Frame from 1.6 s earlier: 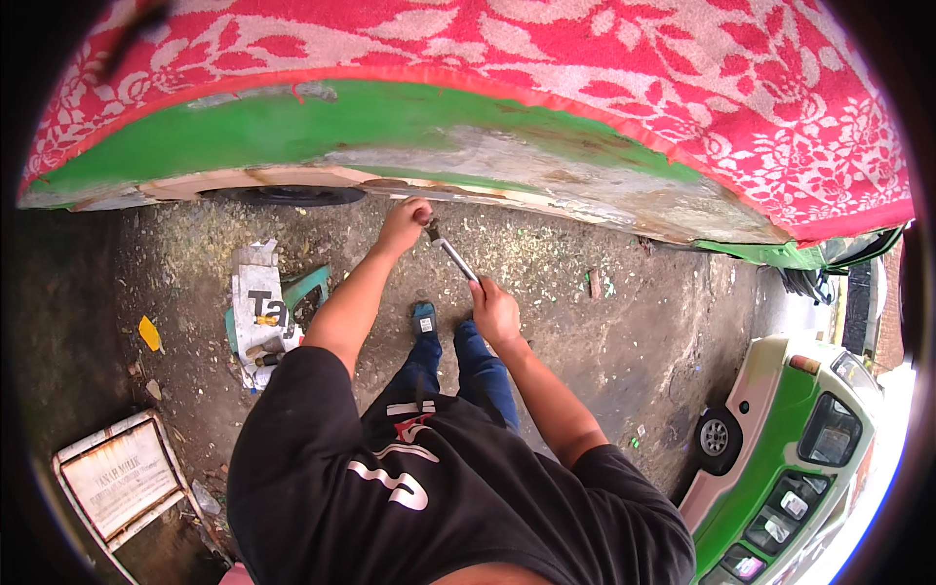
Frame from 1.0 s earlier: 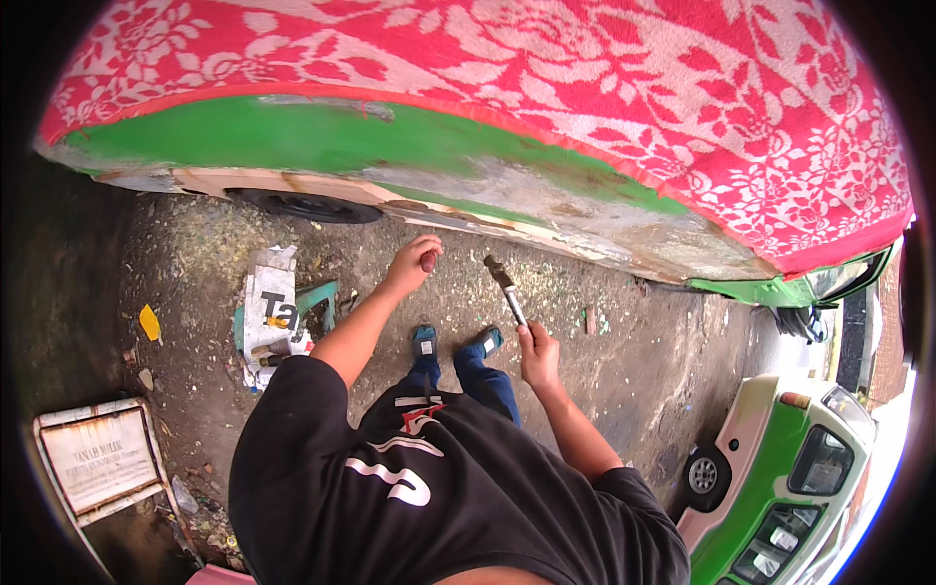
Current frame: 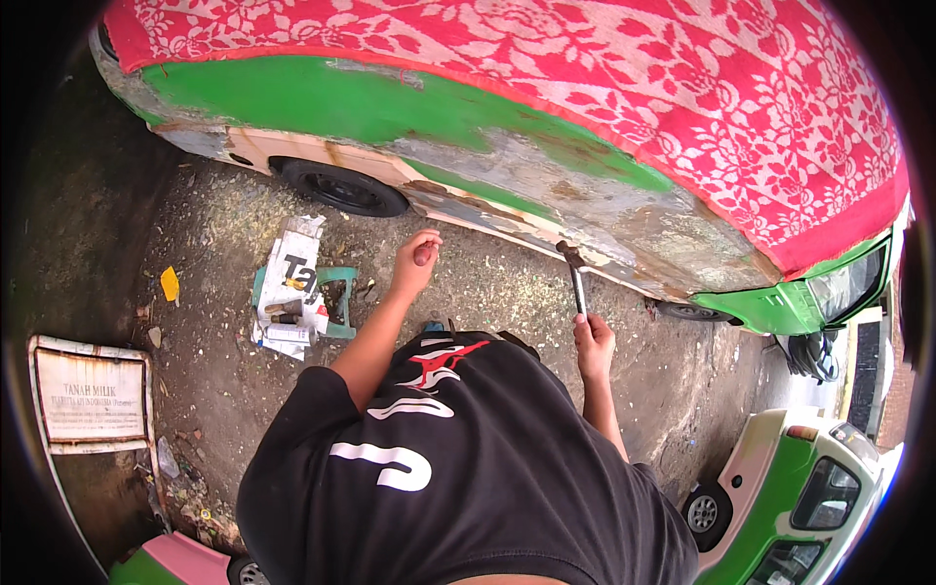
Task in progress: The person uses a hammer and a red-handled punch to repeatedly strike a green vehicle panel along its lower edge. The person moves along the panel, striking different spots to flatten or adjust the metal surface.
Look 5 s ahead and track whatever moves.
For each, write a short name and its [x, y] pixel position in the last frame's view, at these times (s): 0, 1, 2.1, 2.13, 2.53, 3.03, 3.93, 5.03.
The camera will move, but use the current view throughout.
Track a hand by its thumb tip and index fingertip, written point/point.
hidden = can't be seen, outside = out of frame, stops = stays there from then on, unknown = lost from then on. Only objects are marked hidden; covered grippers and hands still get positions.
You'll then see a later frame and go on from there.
metal body hammer: [578, 287] [534, 265] [452, 260] [452, 260] [459, 265] [511, 326] [469, 309] [461, 278]
red-handled punch: [424, 252] [388, 242] [390, 229] [390, 228] [399, 221] [444, 243] [446, 241] [453, 230]
left hand: [435, 246]/[438, 242] [399, 234]/[399, 226] [402, 219]/[402, 211] [402, 218]/[401, 210] [407, 217]/[407, 213] [437, 237]/[442, 238] [437, 239]/[439, 234] [446, 230]/[445, 224]
right hand: [579, 316]/[575, 325] [539, 292]/[536, 304] [458, 284]/[466, 294] [458, 284]/[466, 294] [464, 288]/[473, 297] [501, 348]/[496, 356] [455, 325]/[447, 327] [451, 287]/[450, 280]

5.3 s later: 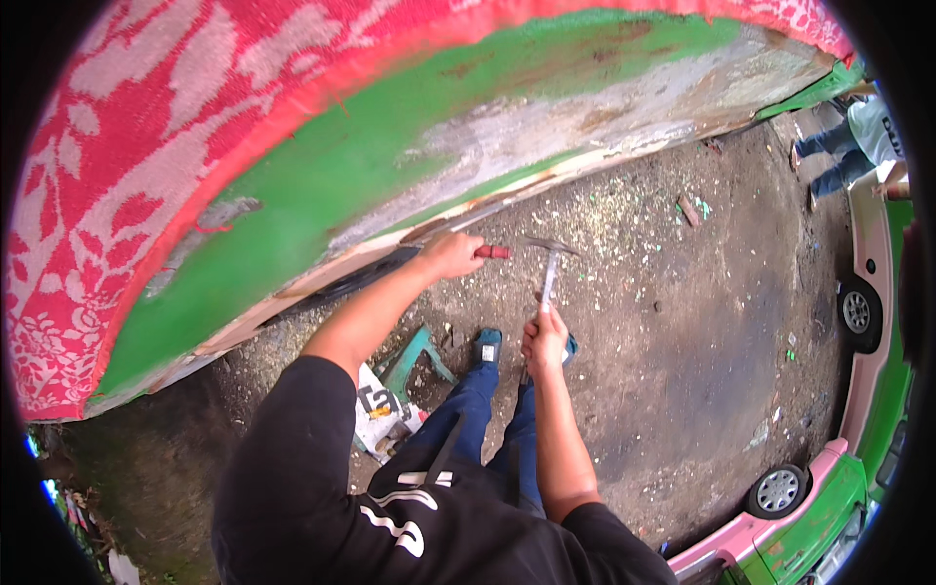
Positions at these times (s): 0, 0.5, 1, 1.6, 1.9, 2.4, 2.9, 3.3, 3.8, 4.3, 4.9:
metal body hammer: [550, 278] [540, 277] [559, 279] [546, 276] [573, 276] [550, 273] [571, 276] [508, 278] [572, 260] [583, 286] [608, 294]
red-handled punch: [487, 252] [488, 242] [486, 239] [483, 240] [484, 236] [483, 234] [478, 231] [476, 227] [474, 228] [483, 314] [465, 291]
left hand: [479, 260]/[471, 256] [481, 251]/[474, 245] [480, 249]/[472, 243] [477, 248]/[469, 242] [477, 247]/[469, 240] [475, 242]/[468, 235] [471, 243]/[463, 234] [472, 235]/[465, 227] [470, 238]/[462, 230] [480, 314]/[475, 304] [465, 304]/[456, 291]
right hand: [544, 304]/[535, 297] [539, 305]/[528, 297] [553, 303]/[542, 294] [545, 301]/[535, 296] [556, 297]/[547, 302] [546, 297]/[537, 289] [561, 298]/[551, 293] [509, 304]/[500, 313] [564, 289]/[557, 281] [578, 310]/[570, 305] [612, 330]/[603, 320]

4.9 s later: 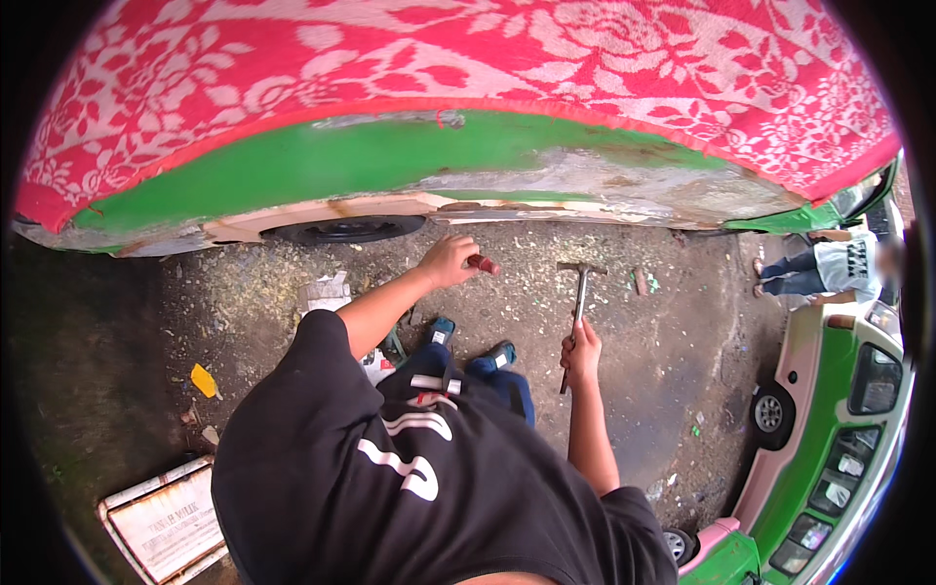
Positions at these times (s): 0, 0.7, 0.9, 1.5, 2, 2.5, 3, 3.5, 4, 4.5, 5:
metal body hammer: [581, 297] [602, 248] [579, 244] [538, 199] [505, 189] [511, 189] [515, 196] [514, 203] [489, 218] [515, 197] [520, 210]
red-handled punch: [480, 262] [443, 279] [436, 303] [422, 258] [437, 258] [443, 254] [439, 249] [439, 245] [435, 232] [453, 255] [437, 251]
left hand: [475, 271]/[473, 259] [457, 276]/[450, 267] [450, 296]/[443, 290] [433, 246]/[426, 243] [440, 244]/[434, 240] [446, 241]/[442, 236] [443, 242]/[442, 234] [443, 241]/[442, 233] [440, 227]/[438, 221] [453, 251]/[451, 244] [440, 239]/[436, 237]
right hand: [577, 322]/[571, 316] [615, 273]/[604, 266] [597, 264]/[588, 259] [560, 218]/[551, 214] [535, 201]/[522, 192] [542, 200]/[530, 190] [545, 213]/[534, 199] [545, 220]/[534, 208] [526, 233]/[501, 221] [550, 214]/[531, 194] [554, 224]/[537, 206]

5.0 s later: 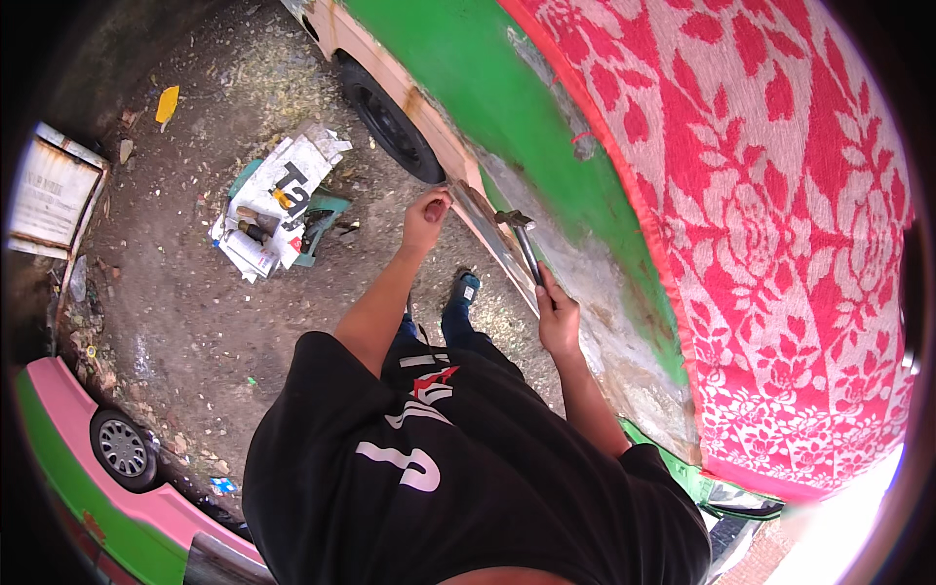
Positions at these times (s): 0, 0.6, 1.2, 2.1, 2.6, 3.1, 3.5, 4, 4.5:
metal body hammer: [528, 254] [550, 276] [553, 300] [523, 299] [549, 300] [549, 326] [531, 325] [481, 344] [512, 331]
red-handled punch: [434, 211] [457, 242] [474, 254] [482, 242] [466, 254] [442, 266] [411, 255] [385, 243] [425, 232]
left hand: [447, 206]/[447, 201] [473, 240]/[475, 235] [486, 248]/[490, 242] [480, 245]/[492, 241] [465, 257]/[474, 253] [446, 267]/[454, 263] [417, 259]/[423, 256] [394, 249]/[397, 245] [434, 239]/[438, 234]
right hand: [538, 290]/[542, 265] [553, 314]/[561, 291] [560, 334]/[566, 312] [543, 330]/[544, 310] [558, 335]/[563, 313] [554, 354]/[554, 350] [526, 356]/[525, 353] [465, 375]/[474, 371] [502, 362]/[510, 356]

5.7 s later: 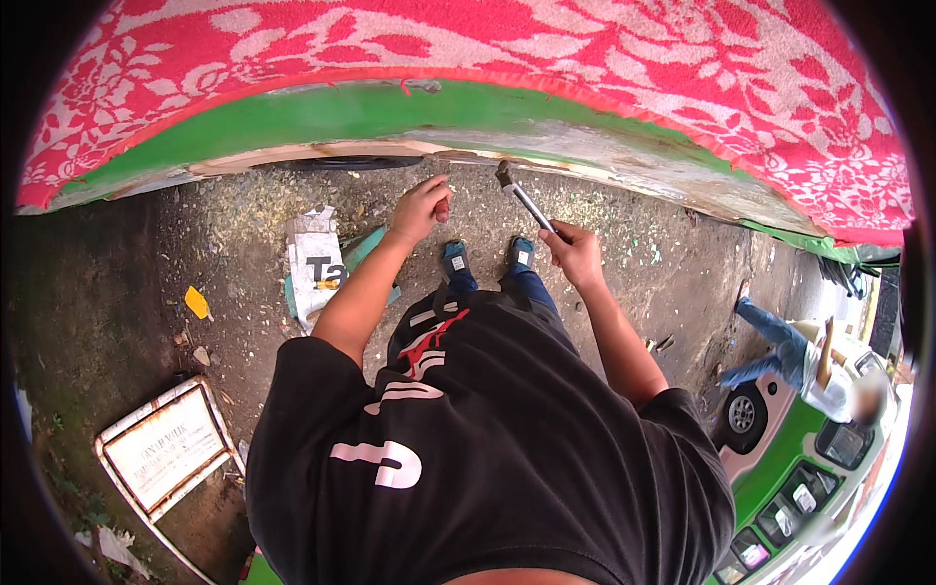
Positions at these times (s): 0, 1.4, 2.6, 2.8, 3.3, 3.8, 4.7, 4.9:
metal body hammer: [529, 205] [563, 248] [535, 242] [540, 250] [523, 252] [500, 251] stops
red-handled punch: [442, 208] [502, 181] [492, 210] [496, 200] [491, 203] [489, 202] [491, 198] [495, 194]
left hand: [440, 208]/[444, 198] [489, 178]/[495, 173] [483, 208]/[485, 200] [488, 202]/[488, 193] [480, 200]/[480, 193] [480, 195]/[480, 192] [479, 190]/[483, 185] [486, 186]/[487, 182]
right hand: [542, 234]/[546, 228] [562, 269]/[558, 271] [525, 261]/[535, 248] [531, 269]/[540, 256] [515, 273]/[523, 262] [499, 267]/[504, 258] [503, 261]/[506, 253] [498, 260]/[502, 250]

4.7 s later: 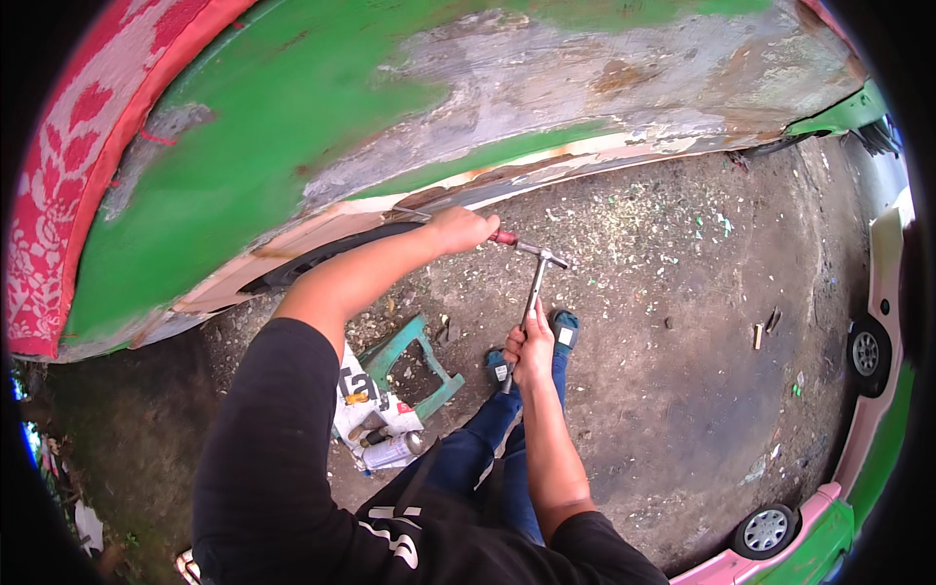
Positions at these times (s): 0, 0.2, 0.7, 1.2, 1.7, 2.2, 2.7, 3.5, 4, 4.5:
metal body hammer: [535, 288] [535, 288] [551, 277] [554, 276] [568, 275] [551, 278] [549, 293] [579, 277] [589, 267] [588, 256]
red-handled punch: [500, 235] [503, 229] [504, 220] [503, 220] [502, 227] [501, 249] [478, 261] [488, 229] [486, 218] [478, 208]
left hand: [481, 232]/[484, 224] [487, 224]/[487, 218] [486, 218]/[486, 212] [484, 219]/[486, 212] [484, 223]/[486, 216] [480, 246]/[482, 238] [467, 259]/[464, 251] [477, 232]/[470, 226] [476, 224]/[469, 217] [470, 218]/[461, 208]
right hand: [544, 309]/[548, 297] [537, 310]/[541, 295] [553, 300]/[559, 286] [549, 300]/[554, 285] [560, 293]/[565, 280] [544, 309]/[550, 290] [547, 324]/[550, 304] [544, 300]/[554, 281] [554, 289]/[567, 273] [552, 281]/[561, 264]

